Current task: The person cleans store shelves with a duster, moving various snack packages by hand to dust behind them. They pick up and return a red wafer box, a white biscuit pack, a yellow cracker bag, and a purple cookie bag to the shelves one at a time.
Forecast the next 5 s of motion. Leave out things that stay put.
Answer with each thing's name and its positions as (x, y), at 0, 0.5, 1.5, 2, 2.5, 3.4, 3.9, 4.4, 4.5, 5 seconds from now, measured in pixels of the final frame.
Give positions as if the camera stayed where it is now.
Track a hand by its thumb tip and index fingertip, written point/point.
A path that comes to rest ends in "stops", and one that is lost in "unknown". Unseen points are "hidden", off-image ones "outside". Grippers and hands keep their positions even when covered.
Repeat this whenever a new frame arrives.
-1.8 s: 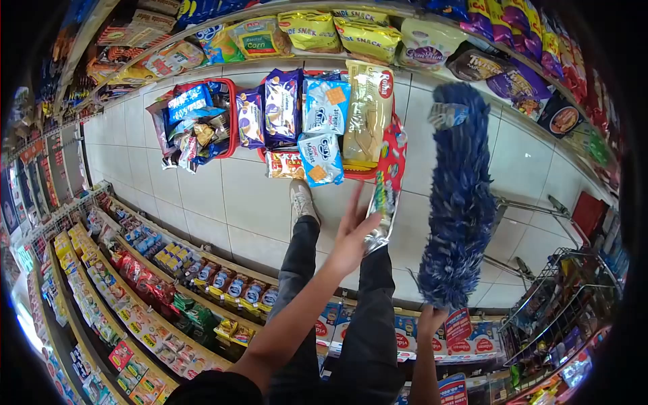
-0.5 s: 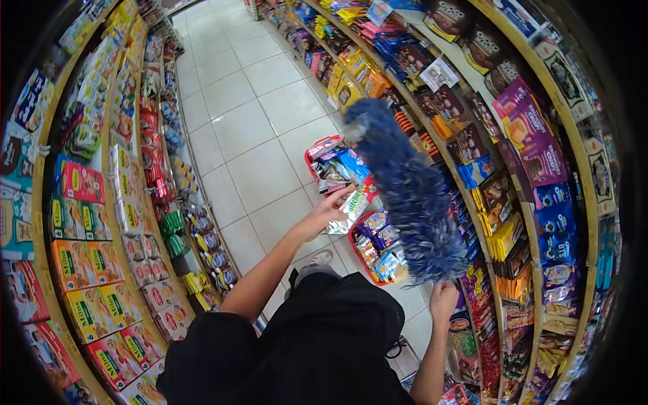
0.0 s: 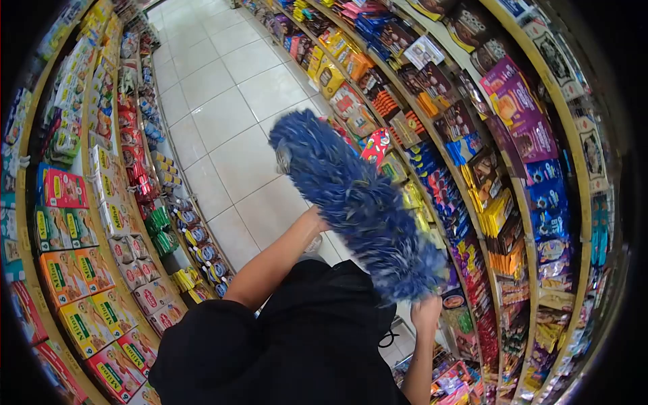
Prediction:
blue feather duster: (356, 206) (376, 210) (396, 187) (399, 168) (413, 173) (403, 171) (398, 171) (388, 173) (390, 175) (410, 189)
red and silver Saltcheese cracker pack: (373, 154) hidden hidden (342, 185) (363, 185) (357, 193) (299, 215) (293, 247) (297, 244) (351, 233)
left hand: (338, 184)/(354, 191) (355, 206)/(353, 197) (347, 184)/(345, 169) (339, 162)/(350, 163) (355, 178)/(371, 190) (348, 204)/(371, 212) (294, 223)/(295, 231) (290, 260)/(290, 261) (293, 254)/(292, 255) (345, 241)/(339, 245)
right hand: (419, 298)/(422, 293) (413, 284)/(420, 288) (415, 283)/(418, 285) (408, 258)/(410, 261) (411, 265)/(412, 269) (411, 250)/(412, 258) (372, 239)/(378, 238) (372, 206)/(373, 205) (374, 206)/(375, 205) (373, 283)/(380, 282)

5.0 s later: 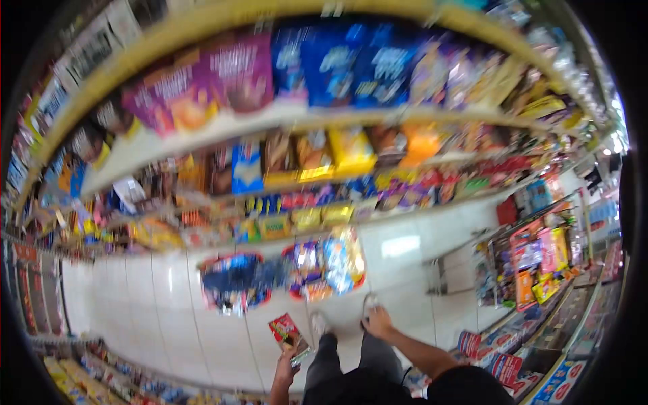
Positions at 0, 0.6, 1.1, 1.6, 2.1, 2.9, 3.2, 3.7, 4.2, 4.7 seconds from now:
red and silver Saltcheese cracker pack: (290, 337) (429, 210) (564, 46) outside outside outside outside (516, 3) (521, 5) (512, 0)
left hand: (293, 348)/(296, 353) (440, 251)/(423, 235) (563, 37)/(544, 36) unknown
right hand: (362, 320)/(367, 308) (485, 240)/(481, 222) (575, 54)/(566, 37) outside outside (525, 27)/outside (525, 23)/outside (527, 28)/outside (527, 23)/outside outside

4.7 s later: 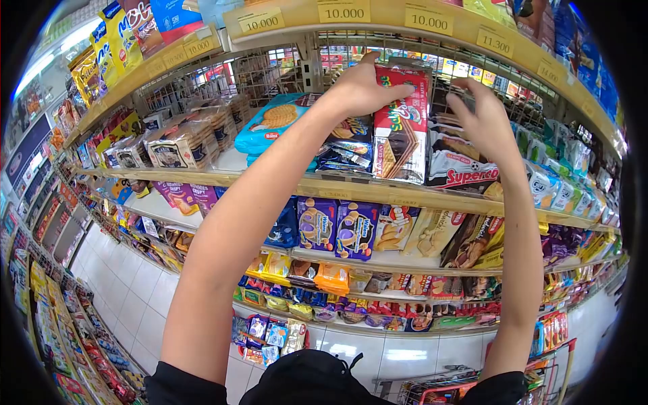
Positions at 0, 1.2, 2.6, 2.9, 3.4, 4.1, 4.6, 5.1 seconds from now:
blue feather duster: (157, 327) (157, 327) (205, 318) (205, 316) (215, 308) (194, 347) (171, 331) (140, 310)
brown and white Superco biscuit pack: hidden hidden (204, 335) (204, 335) (206, 331) (180, 351) (167, 343) (146, 321)
left hand: (407, 94)/(375, 58) (351, 229)/(337, 170) (213, 380)/(215, 382) (207, 362)/(207, 365) (198, 332)/(199, 336) (179, 342)/(182, 341) (165, 343)/(161, 331) (141, 329)/(135, 314)
right hand: (447, 100)/(453, 84) (419, 138)/(422, 106) (242, 334)/(246, 330) (244, 337)/(247, 335) (250, 340)/(252, 338) (237, 362)/(240, 362) (211, 361)/(219, 367) (199, 352)/(212, 361)

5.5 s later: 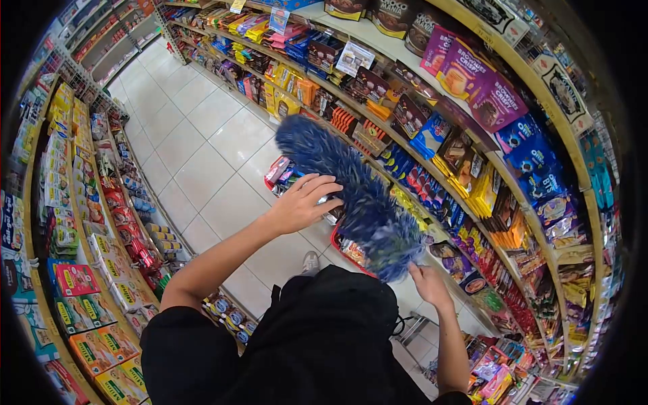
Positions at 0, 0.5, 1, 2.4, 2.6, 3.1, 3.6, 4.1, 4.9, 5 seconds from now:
blue feather duster: (354, 194) (368, 195) (343, 190) (285, 192) (285, 208) (330, 190) (333, 195) stops
brown and white Superco biscuit pack: (329, 206) (319, 203) (307, 206) hidden hidden (283, 250) (346, 262) (481, 283) (556, 301) (570, 304)
left hand: (321, 213)/(340, 200) (301, 205)/(306, 205) (308, 205)/(303, 204) (284, 206)/(307, 207) (282, 226)/(301, 227) (274, 249)/(287, 255) (345, 255)/(348, 256) (481, 274)/(490, 239) (561, 301)/(568, 284) (574, 301)/(584, 288)
right hand: (411, 263)/(419, 279) (404, 262)/(410, 275) (390, 235)/(403, 248) (347, 250)/(359, 258) (341, 264)/(350, 270) (351, 229)/(357, 226) (374, 250)/(371, 256) (498, 306)/(498, 304) (558, 323)/(567, 310) (570, 325)/(581, 314)

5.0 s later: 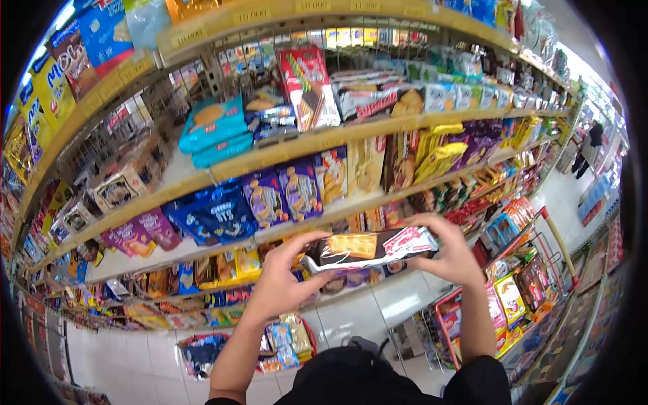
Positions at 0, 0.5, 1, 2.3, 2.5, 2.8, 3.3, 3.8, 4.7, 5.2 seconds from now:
blue feather duster: (206, 353) (206, 353) (206, 353) (206, 353) (206, 353) (206, 353) (206, 353) (203, 352) (203, 354) (181, 372)
brown and white Superco biscuit pack: (371, 248) (395, 45) (360, 52) (375, 66) hidden hidden hidden hidden hidden hidden
brown and white Superco biscuit pack: (193, 371) (193, 371) (193, 371) (193, 371) (193, 371) (193, 371) (193, 371) (193, 371) (189, 374) (190, 389)
left hand: (331, 270)/(326, 236) (357, 53)/(353, 33) (331, 52)/(333, 43) (354, 67)/(349, 67) (367, 71)/(362, 69) (218, 311)/(202, 290) outside (232, 396)/(234, 397) (193, 378)/(195, 380) (197, 398)/(195, 396)
right hand: (413, 257)/(413, 220) (425, 58)/(422, 37) (385, 55)/(378, 40) (375, 68)/(388, 71) (372, 62)/(383, 70) (385, 102)/(390, 105) (325, 337)/(327, 337) (249, 354)/(249, 348) (251, 355)/(249, 352) (222, 375)/(222, 371)

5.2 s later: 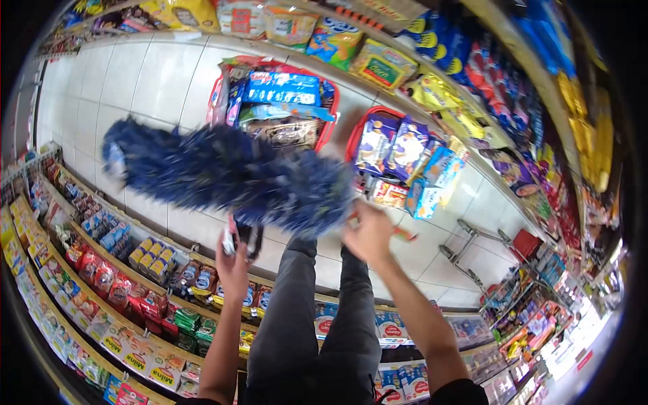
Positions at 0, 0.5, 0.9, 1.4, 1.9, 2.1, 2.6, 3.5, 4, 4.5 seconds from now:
blue feather duster: (233, 177) (454, 250) (577, 334) (560, 354) (576, 297) (587, 277) (563, 326) (577, 329) (578, 327) (537, 338)
brown and white Superco biscuit pack: (243, 235) outside outside (525, 390) (551, 363) hidden (560, 374) hidden hidden (517, 396)
left hand: (244, 246)/(230, 231) outside/(435, 391) (497, 402)/(506, 377) (521, 363)/(513, 351) (543, 355)/(550, 333) (546, 375)/(562, 354) (561, 371)/(544, 383) (572, 345)/(576, 333) (571, 366)/(582, 342) outside/(502, 392)
right hand: (351, 219)/(357, 208) (452, 377)/(471, 341) (494, 401)/(502, 388) (512, 391)/(523, 374) (551, 339)/(550, 330) (561, 323)/(559, 317) (566, 343)/(569, 331) (570, 338)/(572, 329) (572, 336)/(574, 327) (559, 335)/(560, 324)

